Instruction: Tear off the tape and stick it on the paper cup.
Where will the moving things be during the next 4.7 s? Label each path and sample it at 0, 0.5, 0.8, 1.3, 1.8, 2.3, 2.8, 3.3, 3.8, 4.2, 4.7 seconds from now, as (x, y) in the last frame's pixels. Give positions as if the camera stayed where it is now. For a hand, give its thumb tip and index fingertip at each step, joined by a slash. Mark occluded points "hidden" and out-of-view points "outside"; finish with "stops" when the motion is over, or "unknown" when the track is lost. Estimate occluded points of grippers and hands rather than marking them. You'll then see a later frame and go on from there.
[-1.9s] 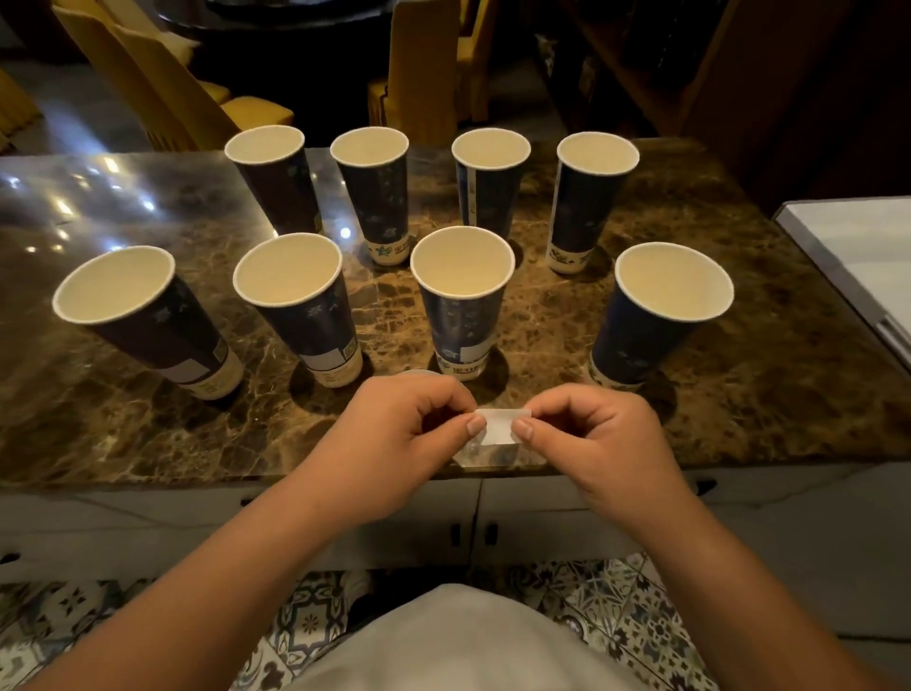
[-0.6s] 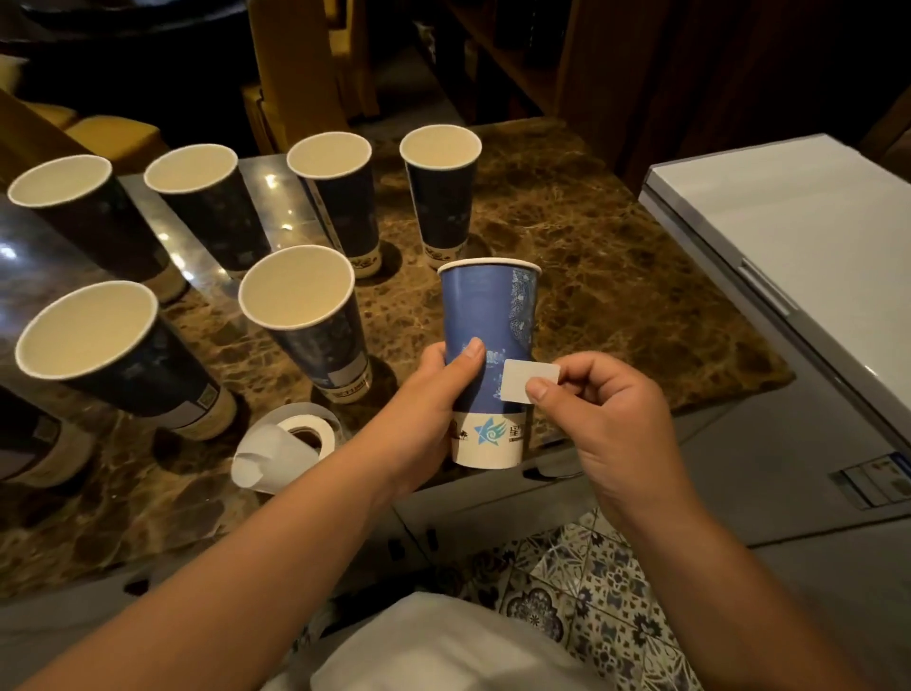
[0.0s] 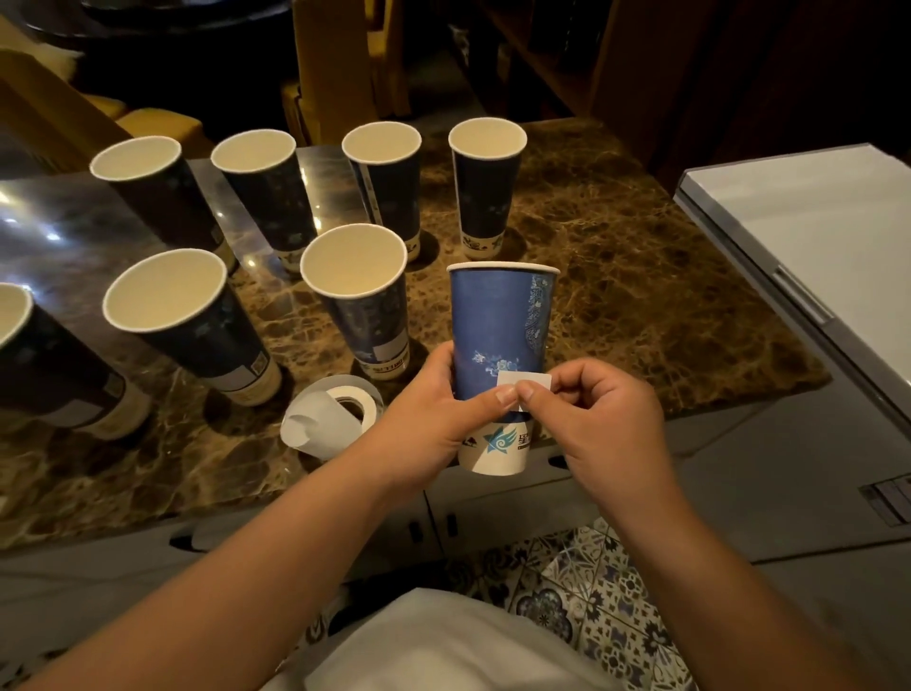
blue paper cup: (501, 359) (483, 384) (482, 380) (543, 297) (528, 285) (537, 282) stops
white sticker tape roll: (336, 416) (336, 416) (336, 416) (336, 416) (336, 416) (336, 416) (326, 422) (334, 426) (348, 433) stops
white tape piece: (522, 389) (494, 416) (492, 414) (516, 364) (524, 341) stops
left hand: (517, 391)/(493, 348) (480, 412)/(486, 365) (475, 398)/(474, 358) (516, 349)/(499, 281) (513, 327)/(494, 275) (463, 374)/(457, 317) (320, 483)/(314, 438) (318, 456)/(330, 423) (339, 427)/(348, 417) (346, 425)/(351, 425) (346, 420)/(358, 425)
right hand: (518, 385)/(535, 400) (510, 409)/(499, 373) (502, 403)/(500, 366) (515, 360)/(548, 299) (524, 334)/(553, 274) (558, 348)/(577, 321) (348, 471)/(332, 406) (351, 456)/(360, 426) (417, 398)/(416, 361) (379, 420)/(381, 397) (342, 427)/(348, 420)

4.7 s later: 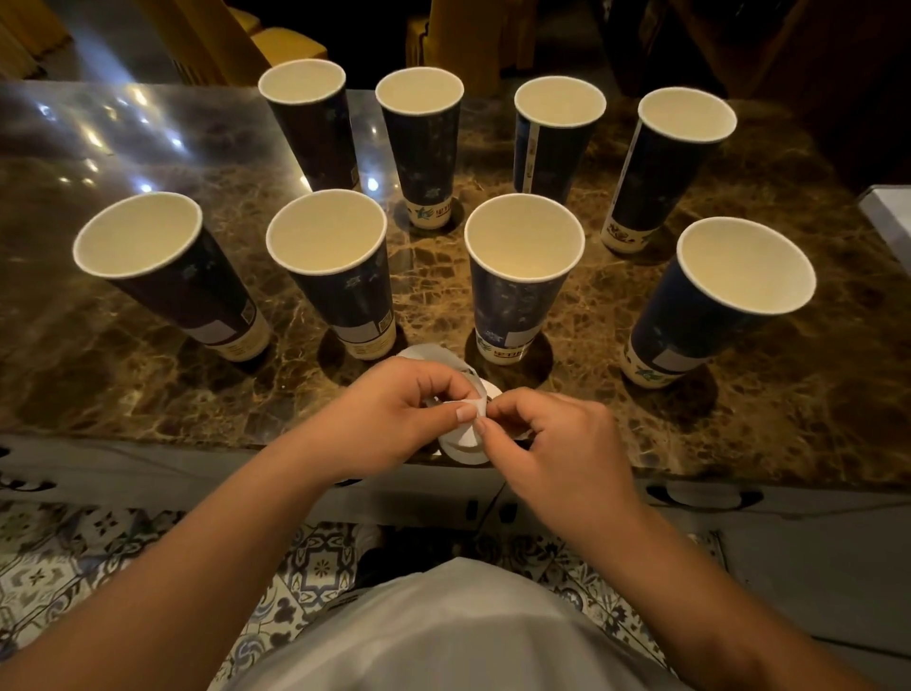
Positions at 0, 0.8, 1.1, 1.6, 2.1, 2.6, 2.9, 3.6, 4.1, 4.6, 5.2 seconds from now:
purple-blue paper cup: (312, 123) (312, 123) (312, 123) (312, 123) (312, 123) (312, 123) (312, 123) (270, 71) outside outside outside
white tape piece: hidden (540, 378) (522, 411) (502, 415) (438, 420) (197, 140) (168, 60) (175, 50) outside outside outside
left hand: (475, 408)/(486, 416) (461, 388)/(465, 364) (500, 366)/(501, 422) (482, 403)/(485, 428) (431, 412)/(417, 431) (114, 71)/(120, 112) (210, 72)/(218, 18) (250, 27)/(239, 34) outside outside outside
right hand: (474, 416)/(475, 408) (565, 380)/(557, 396) (543, 398)/(547, 416) (537, 424)/(536, 380) (448, 410)/(445, 408) (235, 139)/(230, 123) (215, 61)/(194, 43) (224, 50)/(196, 31) outside outside outside

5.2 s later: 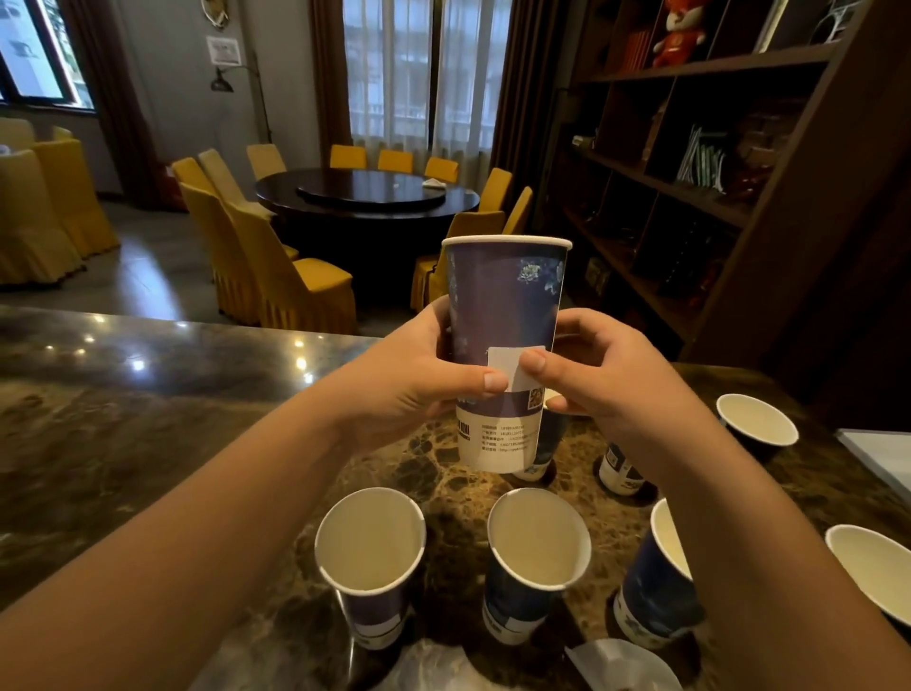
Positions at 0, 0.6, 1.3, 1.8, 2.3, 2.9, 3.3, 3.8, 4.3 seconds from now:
purple-blue paper cup: (504, 349) (419, 366) (410, 422) stops
white sticker tape roll: (626, 672) (626, 672) (626, 672) (626, 672) (626, 672) outside outside stops
white tape piece: (514, 368) (417, 393) (408, 456) stops
left hand: (507, 392)/(501, 308) (417, 387)/(414, 337) (400, 450)/(401, 397) (373, 434)/(358, 387) outside/(587, 672) outside outside outside outside
right hand: (523, 352)/(525, 319) (424, 382)/(446, 336) (428, 445)/(421, 422) (454, 426)/(451, 408) (669, 673)/(647, 624) outside outside/(739, 673) outside outside

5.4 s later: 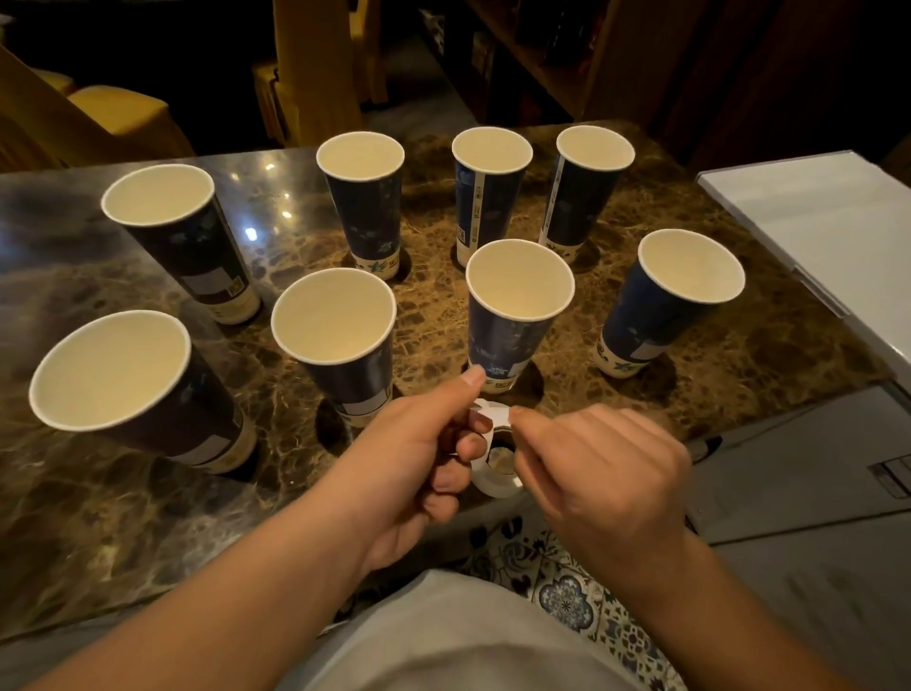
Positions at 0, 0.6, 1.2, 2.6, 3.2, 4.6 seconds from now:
blue paper cup: (367, 202) (367, 202) (367, 202) (458, 134) (394, 207) (319, 2)
white tape piece: (494, 416) (500, 445) (504, 316) outside (430, 154) (324, 83)
left hand: (491, 381)/(488, 425) (486, 435)/(480, 453) (373, 121)/(368, 63) outside (364, 162)/(380, 129) outside
right hand: (522, 420)/(521, 411) (503, 440)/(490, 424) (509, 315)/(507, 295) (453, 101)/outside (440, 132)/(435, 129) (340, 36)/outside

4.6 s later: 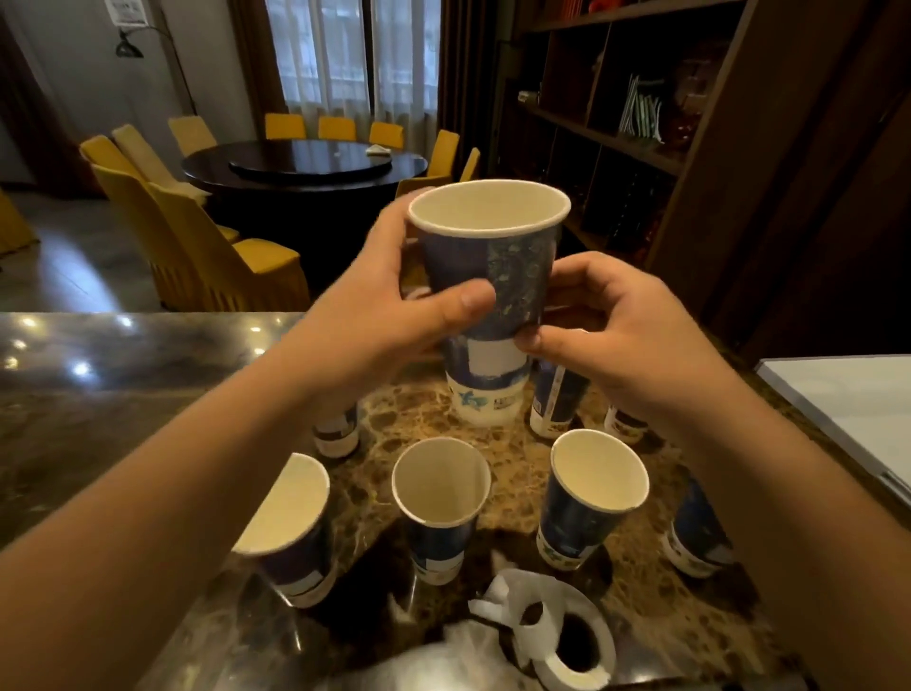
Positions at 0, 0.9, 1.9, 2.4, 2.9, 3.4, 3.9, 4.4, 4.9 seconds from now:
blue paper cup: (488, 296) (441, 382) (457, 396) stops
white sticker tape roll: (564, 635) (564, 635) (564, 635) (560, 645) (597, 671) (593, 666) (591, 646) (608, 640) (603, 640)
white tape piece: (494, 356) (441, 416) stops
left hand: (498, 301)/(464, 198) (446, 380)/(432, 346) (502, 589)/(486, 522) (541, 662)/(545, 599) (568, 651)/(576, 650) (582, 628)/(596, 622) (573, 643)/(596, 611) (599, 638)/(607, 648) (597, 634)/(617, 654)
right hand: (509, 334)/(521, 279) (447, 374)/(459, 332) (569, 526)/(538, 450) (558, 660)/(541, 613) (628, 633)/(632, 627) (626, 680)/(631, 617) (626, 678)/(611, 641) (614, 659)/(611, 637) (604, 639)/(610, 647)

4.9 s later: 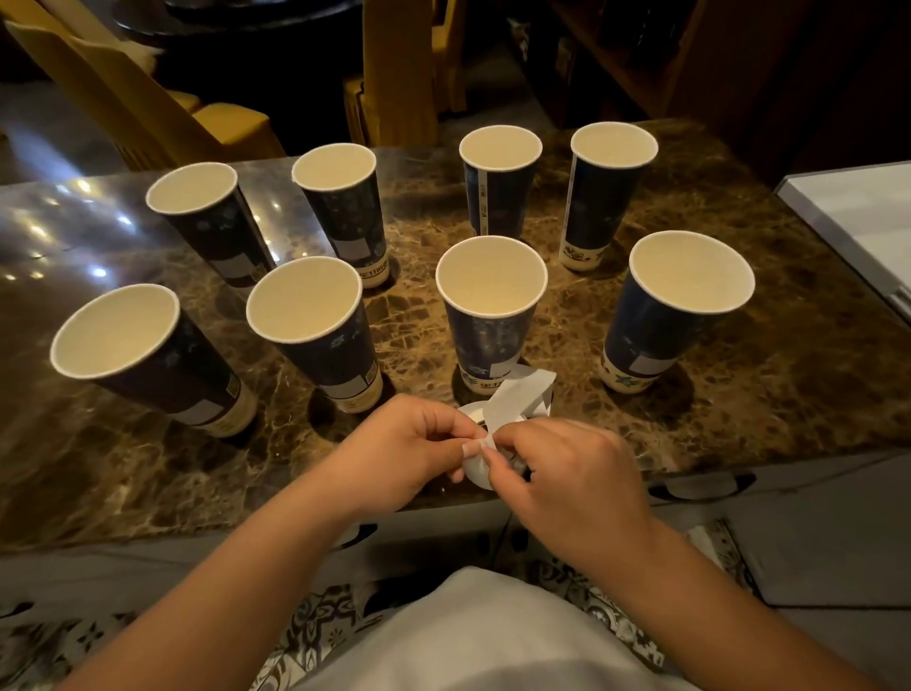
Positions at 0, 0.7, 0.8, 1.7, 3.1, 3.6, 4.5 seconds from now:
blue paper cup: (500, 181) (500, 181) (500, 181) (500, 181) (506, 186) (524, 146) (627, 237)
white tape piece: hidden hidden hidden (515, 408) (589, 247) (645, 212) (834, 27)
left hand: (480, 440)/(498, 456) (478, 434)/(495, 451) (479, 435)/(495, 452) (494, 387)/(505, 432) (534, 151)/(518, 77) (531, 95)/(513, 21) (679, 105)/(668, 105)
right hand: (485, 443)/(498, 451) (478, 436)/(487, 441) (479, 438)/(494, 449) (534, 414)/(537, 403) (601, 254)/(610, 245) (656, 230)/(675, 181) (726, 141)/(826, 35)

